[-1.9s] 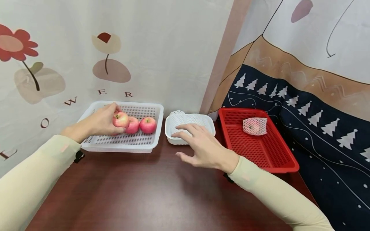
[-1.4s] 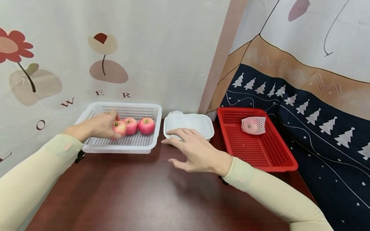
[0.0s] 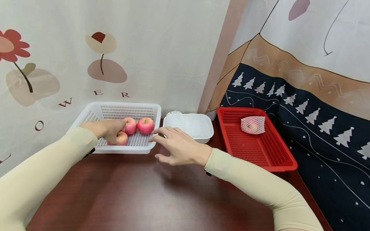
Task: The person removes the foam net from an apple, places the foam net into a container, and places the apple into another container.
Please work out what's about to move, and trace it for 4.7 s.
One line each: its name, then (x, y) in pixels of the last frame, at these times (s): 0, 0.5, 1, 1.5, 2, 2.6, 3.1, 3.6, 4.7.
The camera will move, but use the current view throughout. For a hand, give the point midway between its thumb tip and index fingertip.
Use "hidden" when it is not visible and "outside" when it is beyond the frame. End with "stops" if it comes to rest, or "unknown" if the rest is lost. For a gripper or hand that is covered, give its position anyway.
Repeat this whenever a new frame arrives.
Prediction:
left hand: (115, 139) (115, 137) (120, 127) (126, 129) (131, 133) (142, 140) (151, 147) (158, 151) (167, 156)
right hand: (147, 149) (148, 148) (154, 147) (166, 143) (181, 136) (196, 128) (206, 126) (213, 122) (230, 119)

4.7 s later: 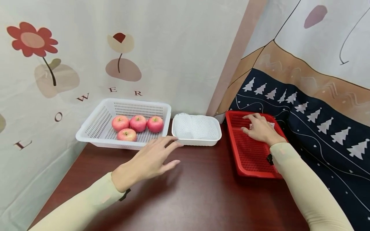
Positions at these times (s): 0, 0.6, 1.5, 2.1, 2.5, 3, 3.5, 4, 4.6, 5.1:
red-yellow apple: hidden (255, 128) (255, 130) (259, 134) (258, 135) (254, 134) (247, 130) (240, 131) (229, 139) (219, 146)
white foam net: (270, 125) (254, 127) (254, 130) (257, 136) (257, 137) (253, 137) (245, 133) (240, 133) (229, 142) (220, 149)
left hand: (175, 154) (179, 154) (186, 154) (190, 155) (193, 155) (197, 154) (195, 152) (191, 150) (186, 144) (186, 144)
right hand: (238, 123) (246, 125) (248, 129) (252, 134) (252, 134) (247, 132) (240, 127) (234, 128) (222, 135) (211, 142)

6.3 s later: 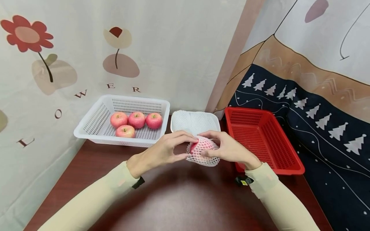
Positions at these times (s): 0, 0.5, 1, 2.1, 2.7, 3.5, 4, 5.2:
red-yellow apple: (201, 150) (195, 151) (192, 151) (184, 145) (182, 145) (179, 143) (176, 141) (169, 140)
white foam net: (204, 151) (199, 152) (196, 152) (189, 147) (189, 147) (190, 147) (191, 146) (211, 134)
left hand: (189, 150) (188, 152) (186, 153) (180, 146) (178, 147) (177, 145) (175, 143) (165, 141)
right hand: (194, 145) (189, 146) (187, 145) (188, 151) (191, 152) (194, 153) (196, 152) (212, 130)

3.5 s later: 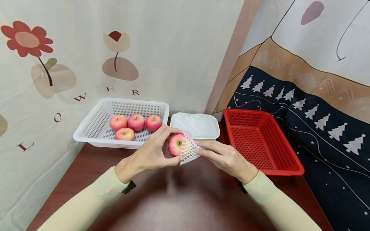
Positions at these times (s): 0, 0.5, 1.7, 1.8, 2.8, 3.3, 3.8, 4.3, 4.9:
red-yellow apple: (179, 145) (175, 143) (169, 142) (168, 142) (170, 145) (169, 145) (168, 144) (166, 142) (163, 140)
white foam net: (189, 149) (188, 149) (207, 137) (210, 135) (205, 120) (205, 120) (213, 120) stops
left hand: (176, 147) (174, 145) (165, 143) (165, 143) (166, 145) (165, 145) (165, 144) (162, 141) (158, 140)
right hand: (193, 155) (195, 154) (211, 131) (212, 127) (204, 116) (194, 123) (198, 121) (202, 121) (208, 120)

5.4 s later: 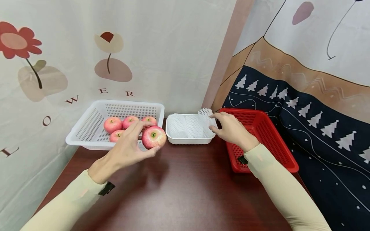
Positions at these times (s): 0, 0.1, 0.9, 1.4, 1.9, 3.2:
red-yellow apple: (154, 138) (154, 137) (148, 129) (146, 124) (146, 122) (144, 133)
left hand: (149, 137) (149, 136) (144, 128) (142, 122) (143, 121) (138, 131)
right hand: (205, 123) (205, 124) (203, 137) (202, 145) (201, 152) (197, 158)

